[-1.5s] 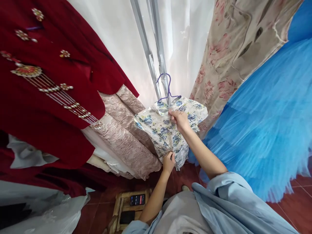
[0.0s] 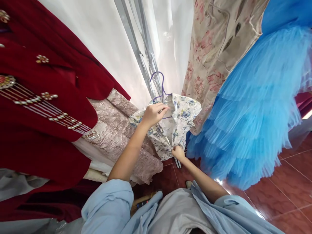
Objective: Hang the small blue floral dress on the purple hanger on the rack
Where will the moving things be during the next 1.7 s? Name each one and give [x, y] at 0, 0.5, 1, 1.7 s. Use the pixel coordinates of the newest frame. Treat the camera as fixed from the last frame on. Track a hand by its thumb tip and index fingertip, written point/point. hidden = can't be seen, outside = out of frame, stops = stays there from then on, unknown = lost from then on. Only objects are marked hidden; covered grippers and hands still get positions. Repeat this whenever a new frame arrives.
small blue floral dress: [167, 127] [165, 132] [168, 133] [175, 152]
left hand: [167, 108]/[167, 111] [141, 123]/[139, 113] [148, 124]/[151, 123] [164, 146]/[167, 148]
right hand: [172, 148]/[172, 151] [175, 108]/[184, 95] [189, 98]/[186, 100] [179, 145]/[180, 150]

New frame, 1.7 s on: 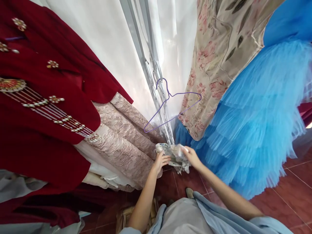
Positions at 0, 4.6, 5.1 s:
small blue floral dress: [175, 157] [164, 141] [164, 144]
right hand: [180, 150]/[181, 155] [174, 157]/[176, 158] [169, 146]/[170, 149]

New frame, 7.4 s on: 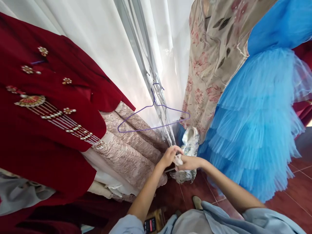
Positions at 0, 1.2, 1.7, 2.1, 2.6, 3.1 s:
small blue floral dress: [187, 156] [154, 146] [165, 137] [168, 134] [170, 135] [164, 138]
left hand: [177, 149]/[182, 154] [118, 118]/[120, 124] [136, 117]/[141, 117] [140, 120]/[140, 123] [139, 129]/[140, 128] [132, 130]/[135, 128]
right hand: [176, 169]/[179, 168] [181, 109]/[180, 112] [182, 108]/[180, 111] unknown

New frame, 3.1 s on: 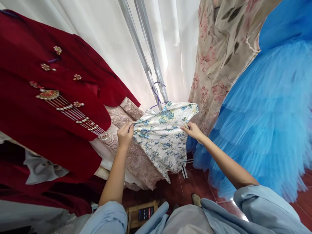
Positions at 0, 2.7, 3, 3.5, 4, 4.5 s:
small blue floral dress: [163, 135] [169, 138] [168, 141] [170, 141] [168, 140] [167, 138]
left hand: [133, 126]/[136, 124] [176, 172]/[178, 169] [177, 174]/[177, 168] [179, 177]/[178, 170] [183, 179]/[181, 173] [159, 112]/[162, 109]
right hand: [181, 128]/[188, 131] [176, 165]/[176, 166] [173, 167]/[174, 167] [175, 167]/[178, 171] [165, 107]/[165, 111] [163, 114]/[163, 119]

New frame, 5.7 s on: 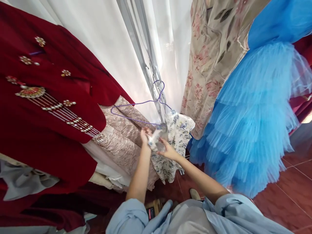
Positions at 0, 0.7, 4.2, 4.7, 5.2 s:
small blue floral dress: [172, 143] [190, 159] [173, 128] [169, 142] [169, 142]
left hand: [144, 123]/[147, 129] [170, 158]/[167, 163] unknown
right hand: [157, 152]/[158, 142] [205, 137]/[208, 140] [155, 146]/[147, 142] [181, 166]/[181, 166] [185, 160]/[188, 162]

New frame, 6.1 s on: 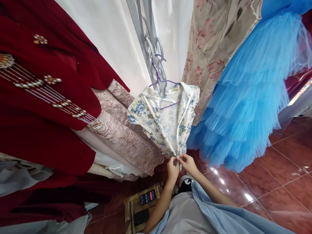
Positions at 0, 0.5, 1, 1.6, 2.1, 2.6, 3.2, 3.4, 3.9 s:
small blue floral dress: [165, 122] [167, 123] [179, 120] [174, 116] [170, 112] [170, 129] [194, 146] [192, 135] [171, 131]
purple wire hanger: [160, 86] [160, 86] [160, 86] [160, 86] [160, 86] [160, 86] [160, 86] [160, 86] [149, 84]
left hand: [179, 160]/[179, 161] [185, 160]/[185, 161] [172, 129]/[170, 125] [173, 90]/[171, 93] [164, 74]/[161, 77] unknown
right hand: [178, 158]/[179, 159] [174, 121]/[178, 127] [168, 90]/[171, 94] [168, 95]/[171, 100] [175, 131]/[177, 135] [169, 140]/[168, 132] [204, 118]/[204, 121] [201, 88]/[203, 92] [168, 88]/[167, 94]

